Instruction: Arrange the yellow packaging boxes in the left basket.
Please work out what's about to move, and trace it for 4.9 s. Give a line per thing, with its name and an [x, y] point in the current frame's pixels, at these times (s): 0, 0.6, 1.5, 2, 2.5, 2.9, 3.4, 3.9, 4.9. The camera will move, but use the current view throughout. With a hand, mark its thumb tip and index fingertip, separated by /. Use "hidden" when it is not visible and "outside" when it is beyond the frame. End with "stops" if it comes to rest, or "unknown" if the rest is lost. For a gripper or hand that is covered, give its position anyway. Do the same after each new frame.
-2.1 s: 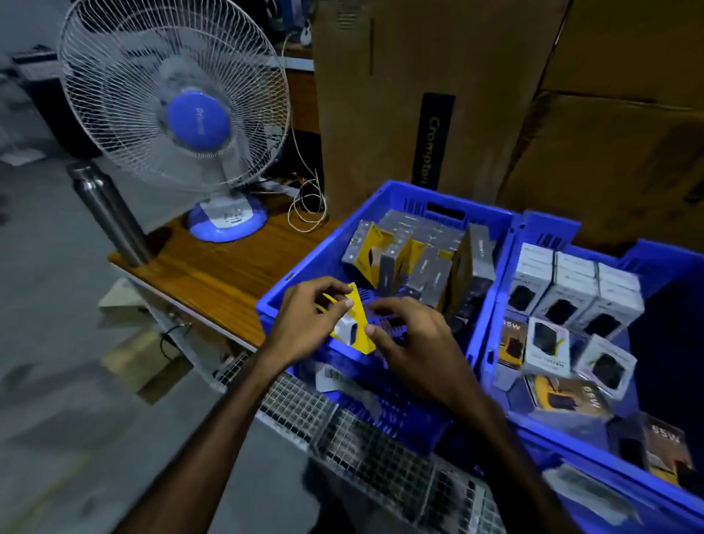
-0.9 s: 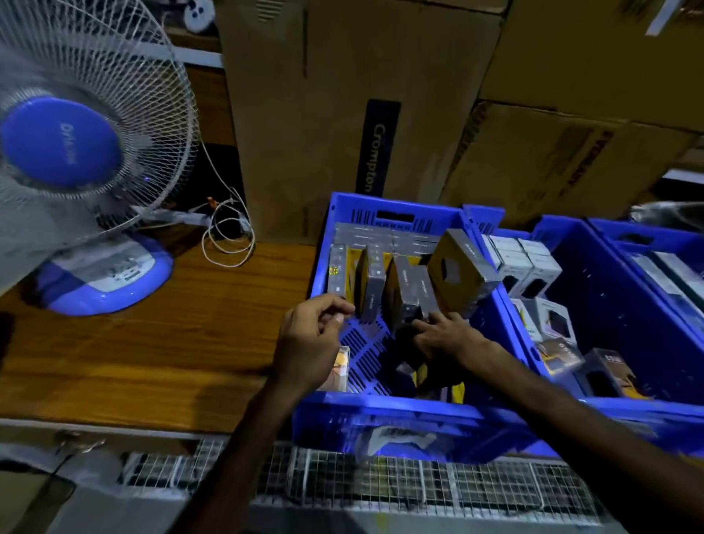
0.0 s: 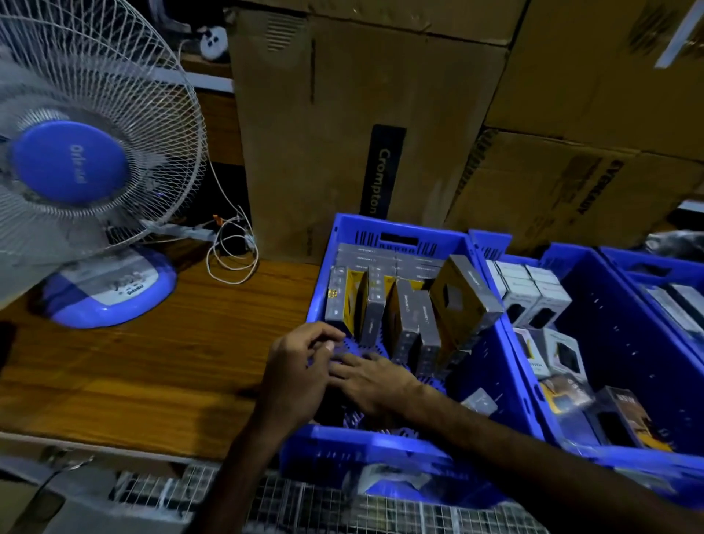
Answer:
brown and orange 65W charger box: [349, 384] [378, 361] [544, 364] [530, 339] [517, 315] stops
yellow and grey Lapcare box: [464, 299] [464, 299] [464, 299] [480, 304] [461, 301] stops
yellow and grey Lapcare box: [341, 299] [341, 299] [341, 299] [341, 299] [353, 281] [344, 323] [340, 291] [340, 286] [341, 316]
yellow and grey Lapcare box: [426, 333] [426, 333] [426, 333] [426, 333] [420, 332] [416, 332] [410, 332] [408, 340] [405, 395]
yellow and grey Lapcare box: [403, 322] [403, 322] [403, 322] [403, 322] [401, 323] [400, 325] [392, 323] [387, 327] [381, 387]
yellow and grey Lapcare box: [373, 306] [373, 306] [373, 306] [373, 306] [373, 306] [373, 323] [364, 330] [360, 327] hidden
left hand: [326, 341]/[341, 335] [345, 335]/[353, 330] [489, 325]/[492, 323] [425, 316]/[436, 313] [371, 285]/[368, 266] [403, 287]/[380, 268] [390, 295]/[382, 276] [379, 288]/[375, 278] [377, 354]/[372, 329]
right hand: [351, 407]/[315, 372] [387, 382]/[400, 338] [587, 362]/[589, 365] [514, 296]/[505, 284] [399, 291]/[401, 276] [402, 290]/[418, 277] [387, 301]/[404, 286] [381, 308]/[388, 287] [392, 328]/[395, 332]

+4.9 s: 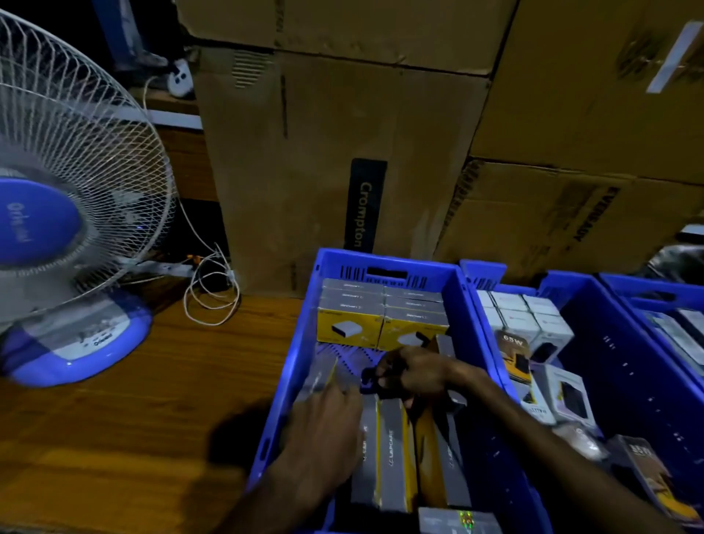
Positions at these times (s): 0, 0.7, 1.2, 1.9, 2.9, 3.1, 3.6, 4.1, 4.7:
yellow and grey Lapcare box: [443, 352] [443, 352] [443, 352] [443, 352] [443, 352] [443, 352] [449, 369] [433, 347] [425, 334]
yellow and grey Lapcare box: [319, 374] [322, 379] [375, 314] [374, 327] [376, 330] [385, 331] [365, 325] stops
left hand: [359, 419]/[354, 388] [355, 411]/[346, 412] [342, 329]/[336, 330] [359, 324]/[371, 297] [353, 337]/[361, 318] [368, 324]/[376, 311] [462, 377]/[443, 335] [429, 345]/[412, 321] [395, 344]/[406, 304]
right hand: [378, 382]/[382, 384] [342, 373]/[321, 355] [406, 322]/[419, 320] [398, 329]/[394, 305] [469, 342]/[473, 314] [474, 333]/[474, 321] [540, 322]/[517, 329] [519, 332]/[508, 339] [444, 364]/[458, 343]

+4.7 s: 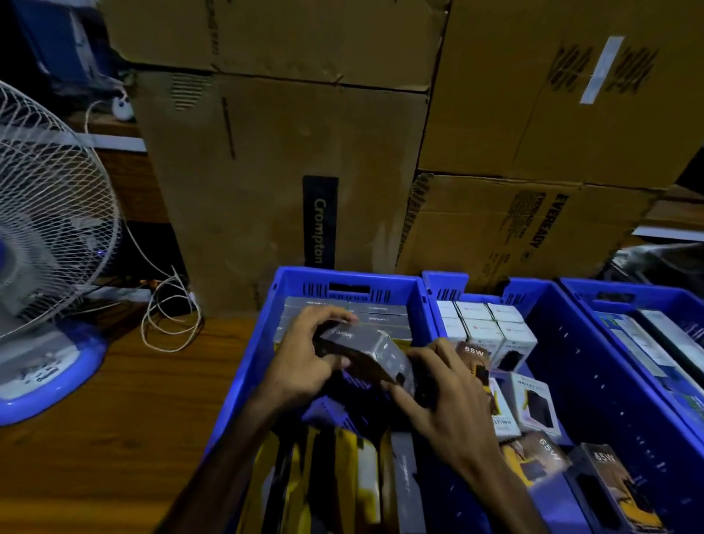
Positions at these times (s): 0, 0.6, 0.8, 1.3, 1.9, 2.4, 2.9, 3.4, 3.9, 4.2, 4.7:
yellow and grey Lapcare box: [365, 355] [370, 332] [384, 340] [396, 326] [391, 338] [384, 352] [392, 359] [389, 351] stops
yellow and grey Lapcare box: [403, 482] [403, 482] [403, 482] [403, 482] [403, 482] [403, 482] [403, 482] [404, 476] [402, 409] [399, 384] [372, 358]
left hand: [343, 365]/[352, 322] [351, 327]/[352, 315] [379, 340]/[381, 315] [390, 326]/[394, 304] [386, 338]/[390, 312] [374, 361]/[382, 332] [394, 368]/[393, 331] [413, 451]/[395, 428] [393, 414]/[398, 380] [352, 385]/[371, 351] [323, 347]/[324, 323]
right hand: [387, 385]/[402, 361] [368, 400]/[378, 388] [424, 413]/[434, 390] [436, 450]/[443, 415] [433, 457]/[437, 423] [433, 452]/[438, 409] [439, 439]/[444, 407] [449, 431]/[448, 410] [424, 420]/[435, 367] [424, 403]/[414, 350] [382, 370]/[381, 357]

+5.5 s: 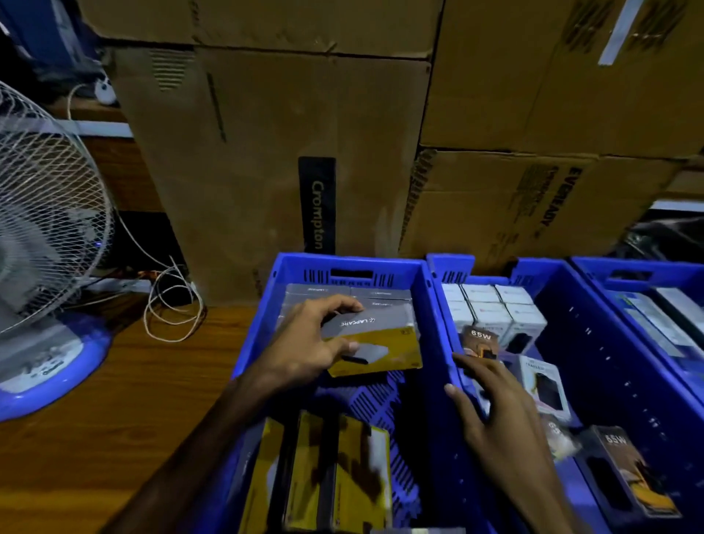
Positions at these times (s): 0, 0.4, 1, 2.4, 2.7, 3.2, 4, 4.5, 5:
yellow and grey Lapcare box: [374, 339] [391, 352] [389, 352] [384, 358] stops
yellow and grey Lapcare box: [357, 473] [357, 473] [357, 473] [398, 457] [407, 429] [405, 388] [324, 381] [306, 339] [310, 348]
left hand: [359, 346]/[362, 309] [389, 354]/[396, 328] [385, 358]/[390, 333] [387, 456]/[388, 390] [378, 429]/[367, 360] [359, 384]/[357, 384] [313, 377]/[328, 339] [282, 344]/[296, 316] [295, 323]/[298, 314]
right hand: [449, 390]/[450, 359] [455, 406]/[470, 370] [454, 411]/[472, 371] [433, 423]/[436, 386] [416, 454]/[415, 395] [398, 441]/[402, 418] [365, 382]/[370, 342] [371, 347]/[362, 322] [424, 379]/[416, 362]

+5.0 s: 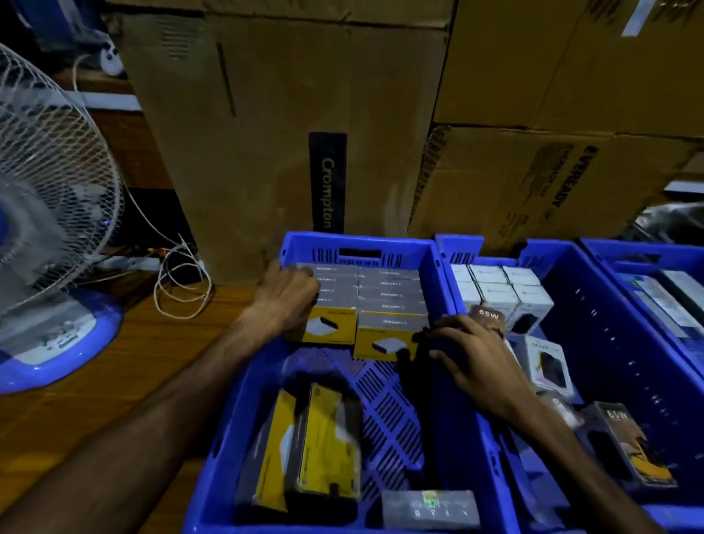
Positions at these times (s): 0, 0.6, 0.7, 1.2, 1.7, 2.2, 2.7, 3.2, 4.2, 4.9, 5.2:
yellow and grey Lapcare box: [430, 510] [430, 510] [430, 510] [430, 510] [430, 510] [430, 510] [430, 510] [430, 510] [430, 510] [427, 513] [416, 485]
yellow and grey Lapcare box: [326, 320] [331, 335] [335, 335] [317, 330] stops
yellow and grey Lapcare box: [327, 444] [327, 444] [327, 444] [345, 458] [408, 369] [403, 340] [374, 335] [402, 341] [398, 349] [392, 354] [392, 354]
left hand: [306, 300]/[309, 291] [308, 329]/[315, 313] [325, 337]/[320, 326] [355, 424]/[344, 383] [363, 375]/[389, 334] [385, 386]/[333, 303] [342, 354]/[355, 310] [377, 342]/[385, 318] [389, 363]/[384, 311] [357, 395]/[362, 377] [350, 399]/[351, 378]
right hand: [434, 354]/[426, 338] [437, 354]/[428, 346] [438, 354]/[429, 345] [438, 353]/[430, 346] [444, 338]/[427, 329] [425, 337]/[417, 317] [430, 349]/[432, 310] [450, 373]/[473, 329] [451, 371]/[473, 329] [435, 518]/[397, 447] [434, 487]/[411, 453]

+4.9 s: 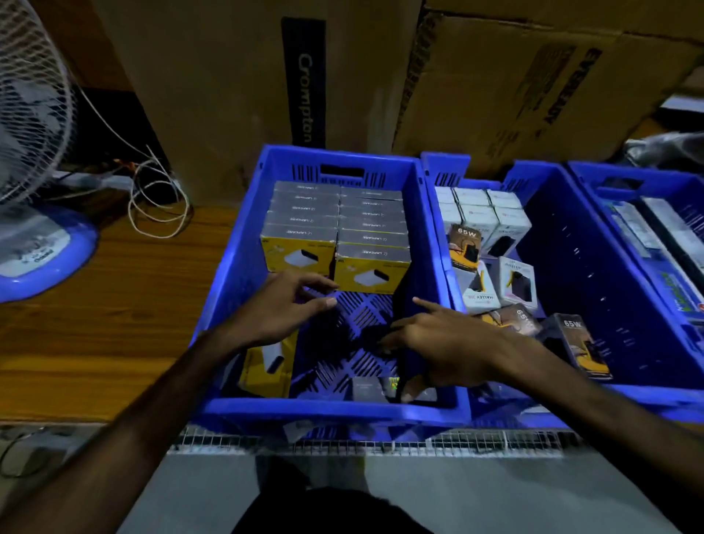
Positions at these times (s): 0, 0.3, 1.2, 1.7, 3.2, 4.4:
yellow and grey Lapcare box: [391, 390] [384, 370] [354, 271] [299, 241] [303, 260] [267, 260]
yellow and grey Lapcare box: [267, 366] [267, 366] [267, 366] [267, 366] [267, 366] [235, 343]
left hand: [333, 300]/[339, 285] [327, 304]/[328, 287] [328, 278]/[324, 239] [279, 238]/[279, 206] [301, 250]/[295, 234] [225, 309]/[229, 299]
right hand: [398, 395]/[369, 343] [400, 374]/[381, 348] [397, 287]/[399, 258] [389, 255]/[394, 218] [408, 272]/[407, 254] [287, 334]/[281, 297]

